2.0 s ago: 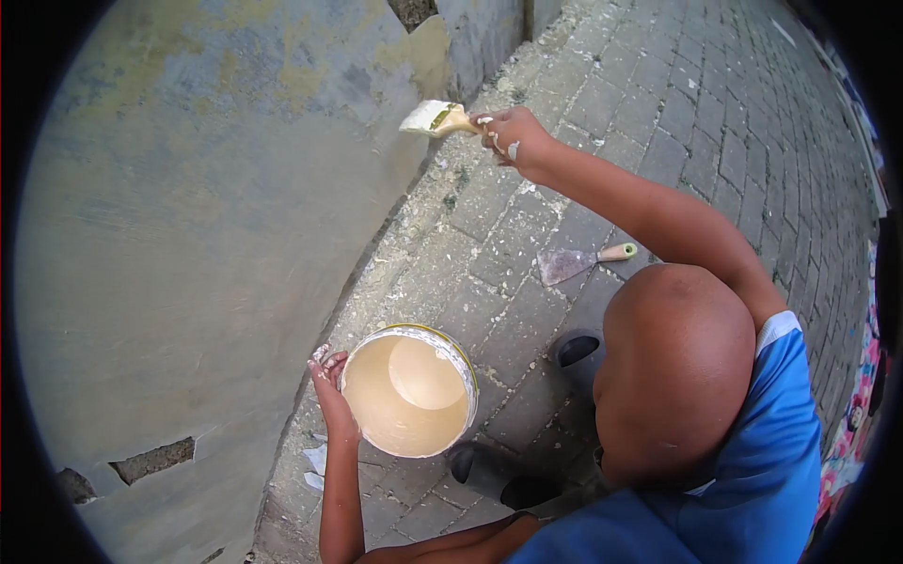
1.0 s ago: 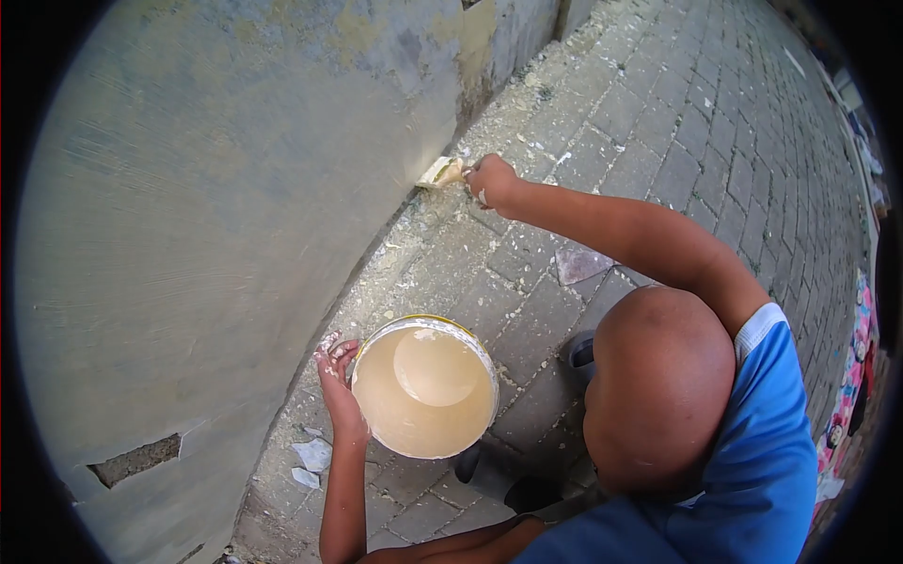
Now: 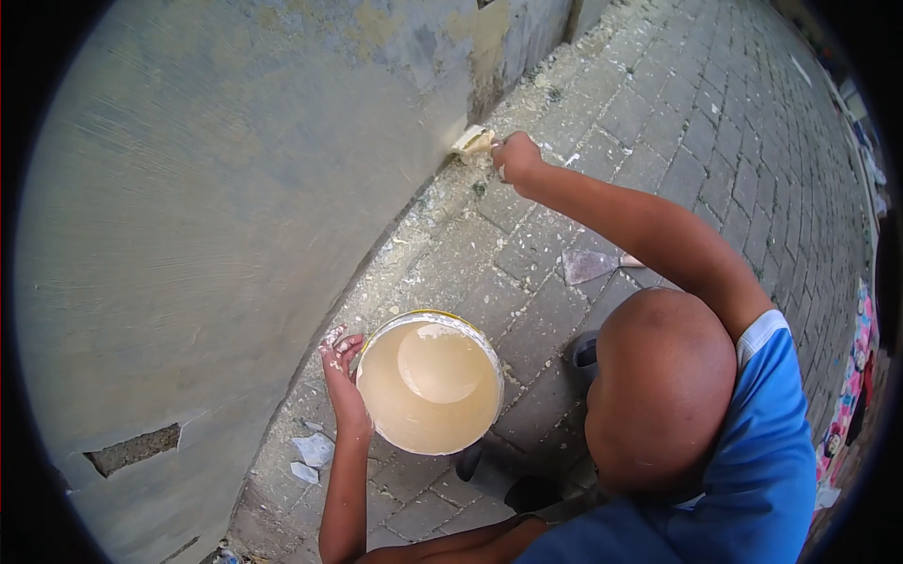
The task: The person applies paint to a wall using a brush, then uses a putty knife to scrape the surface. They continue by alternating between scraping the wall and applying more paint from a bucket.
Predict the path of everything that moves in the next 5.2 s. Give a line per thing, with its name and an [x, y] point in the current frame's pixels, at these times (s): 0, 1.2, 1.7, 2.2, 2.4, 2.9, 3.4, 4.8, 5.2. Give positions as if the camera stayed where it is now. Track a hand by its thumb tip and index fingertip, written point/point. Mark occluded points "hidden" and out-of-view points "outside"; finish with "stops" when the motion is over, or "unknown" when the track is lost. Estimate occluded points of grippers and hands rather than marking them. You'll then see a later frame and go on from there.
wooden-handled paintbrush: [478, 141] [471, 163] [456, 168] [494, 140] [499, 137] [480, 138] [495, 143] [497, 110] [483, 139]
left hand: [322, 348]/[351, 336] [322, 347]/[352, 335] [322, 347]/[349, 332] [323, 347]/[347, 331] [323, 348]/[347, 330] [324, 347]/[344, 329] [323, 345]/[347, 331] [436, 495]/[445, 487] [323, 535]/[327, 523]
right hand: [487, 161]/[497, 159] [486, 174]/[497, 177] [469, 175]/[480, 181] [513, 149]/[513, 158] [527, 146]/[518, 149] [508, 149]/[497, 144] [523, 152]/[514, 152] [528, 136]/[514, 127] [498, 146]/[506, 151]

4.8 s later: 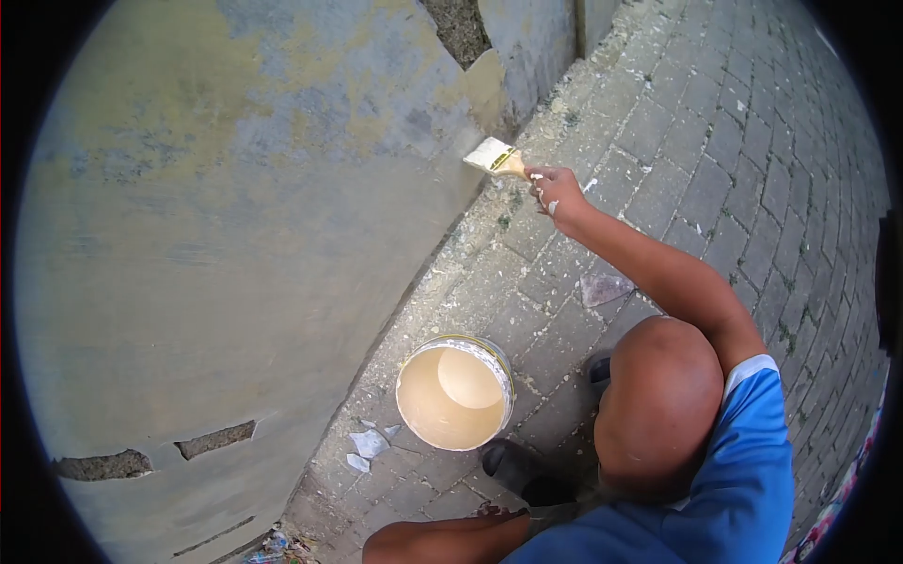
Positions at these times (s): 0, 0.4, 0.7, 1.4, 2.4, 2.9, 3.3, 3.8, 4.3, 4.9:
wooden-handled paintbrush: [501, 159] [499, 179] [506, 178] [501, 179] [516, 184] [500, 181] [517, 161] [500, 171] [495, 183] [494, 197]
left hand: [465, 486]/[475, 481] [362, 511]/[368, 503] [239, 561]/[215, 528] [342, 508]/[311, 487] [354, 516]/[309, 489] [351, 510]/[308, 483] [351, 510]/[307, 483] [262, 507]/[252, 486] [447, 501]/[455, 488] [301, 522]/[312, 490]
right hand: [531, 181]/[519, 173] [513, 185]/[523, 187] [520, 185]/[531, 187] [509, 180]/[524, 189] [529, 190]/[536, 193] [511, 185]/[522, 187] [538, 177]/[534, 174] [524, 185]/[521, 183] [516, 189]/[516, 189] [522, 213]/[514, 205]

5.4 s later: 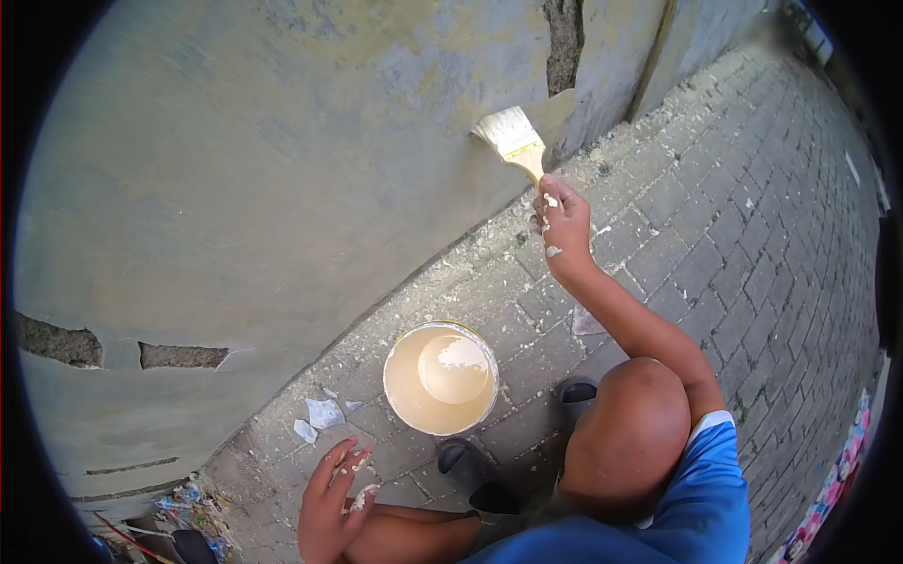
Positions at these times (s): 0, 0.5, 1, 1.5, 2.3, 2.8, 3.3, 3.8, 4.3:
wooden-handled paintbrush: [519, 147] [507, 165] [491, 207] [523, 162] [536, 204] [546, 125] [535, 194] [520, 178] [544, 108]
left hand: [370, 492]/[362, 460] [366, 500]/[362, 466] [362, 502]/[351, 468] [362, 501]/[354, 468] [394, 473]/[389, 444] [394, 436]/[395, 404] [405, 430]/[404, 402] [397, 430]/[394, 405] [395, 436]/[393, 408]
right hand: [541, 195]/[531, 181] [529, 193]/[520, 190] [505, 228]/[502, 220] [543, 199]/[536, 192] [551, 221]/[551, 221] [569, 156]/[555, 152] [552, 205]/[550, 209] [539, 194]/[536, 198] [575, 126]/[556, 139]

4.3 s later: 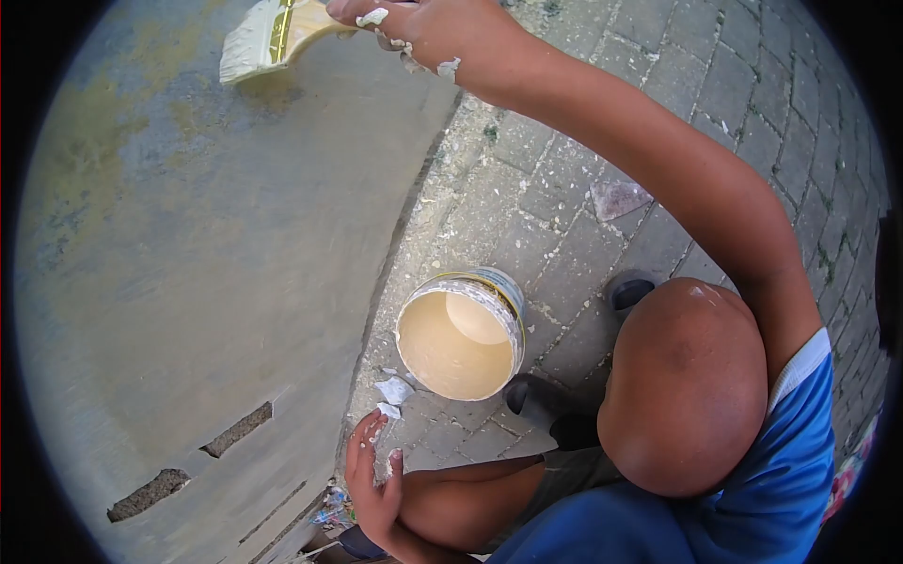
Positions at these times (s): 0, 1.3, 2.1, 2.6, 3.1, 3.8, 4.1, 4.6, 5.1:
wooden-handled paintbrush: [282, 31] [458, 54] [454, 60] outside [453, 21] [446, 59] outside outside outside
left hand: [395, 452]/[383, 426] [394, 469]/[381, 446] [396, 473]/[381, 449] [400, 471]/[386, 446] [400, 485]/[385, 463] [401, 491]/[384, 468] [398, 496]/[383, 473] [395, 500]/[380, 475] unknown
right hand: [345, 6]/[352, 37] [492, 54]/[492, 60] [479, 57]/[487, 72] outside [479, 16]/[482, 33] [479, 56]/[479, 77] outside outside outside/[426, 1]

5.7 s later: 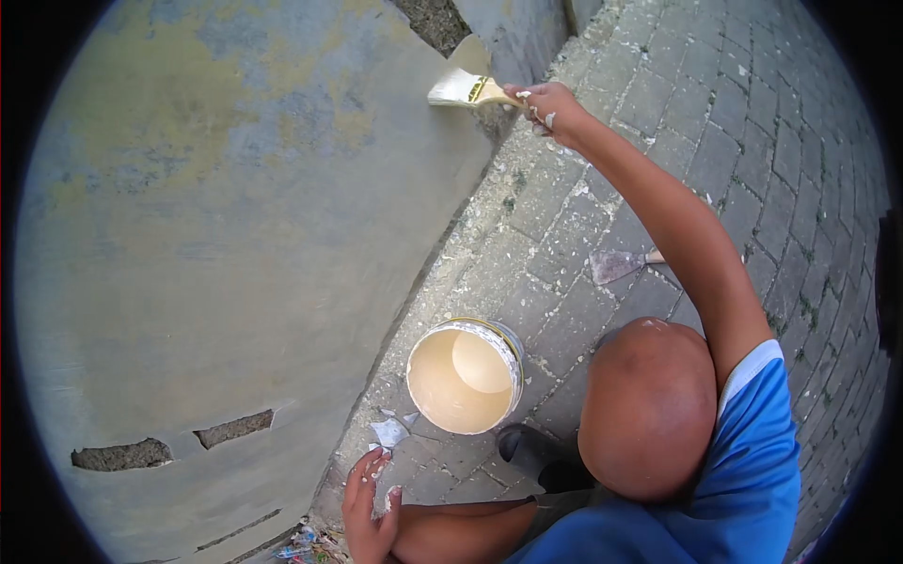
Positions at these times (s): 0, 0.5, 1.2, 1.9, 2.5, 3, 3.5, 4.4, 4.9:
wooden-handled paintbrush: [476, 90] [483, 115] [473, 93] [386, 37] [461, 150] [424, 156] [425, 147] [308, 150] [413, 185]
left hand: [393, 494]/[383, 464] [391, 492]/[383, 464] [389, 494]/[382, 466] [387, 490]/[379, 462] [381, 507]/[368, 478] [385, 525]/[368, 497] [381, 534]/[364, 510] [378, 531]/[365, 509] [374, 546]/[361, 529]
right hand: [503, 90]/[506, 104] [510, 117]/[509, 128] [507, 114]/[499, 114] [441, 53]/[431, 61] [480, 151]/[490, 166] [458, 168]/[466, 183] [455, 149]/[463, 163] [349, 140]/[353, 159] [450, 198]/[450, 210]

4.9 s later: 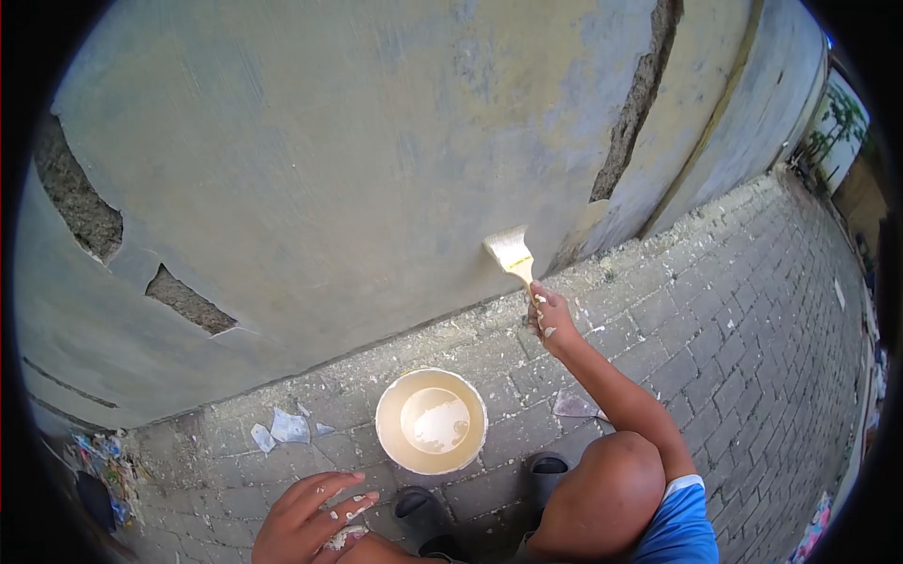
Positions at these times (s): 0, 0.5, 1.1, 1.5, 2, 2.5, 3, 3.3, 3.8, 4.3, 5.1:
wooden-handled paintbrush: [516, 261] [561, 135] [510, 282] [549, 194] [549, 246] [582, 159] [552, 232] [531, 276] [593, 136] [538, 277] [530, 244]
left hand: [350, 530]/[364, 503] [371, 542]/[384, 509] [354, 540]/[369, 513] [341, 539]/[354, 521] [342, 531]/[356, 507] [338, 504]/[358, 481] [352, 507]/[367, 476] [342, 508]/[357, 476] [351, 494]/[365, 461] [356, 506]/[366, 476] [371, 542]/[382, 514]
right hand: [534, 288]/[526, 296] [599, 155]/[590, 185] [525, 299]/[522, 316] [575, 210]/[566, 224] [565, 266]/[557, 286] [606, 183]/[599, 205] [568, 256]/[560, 278] [544, 292]/[540, 306] [613, 165]/[595, 192] [552, 292]/[547, 302] [546, 267]/[539, 290]

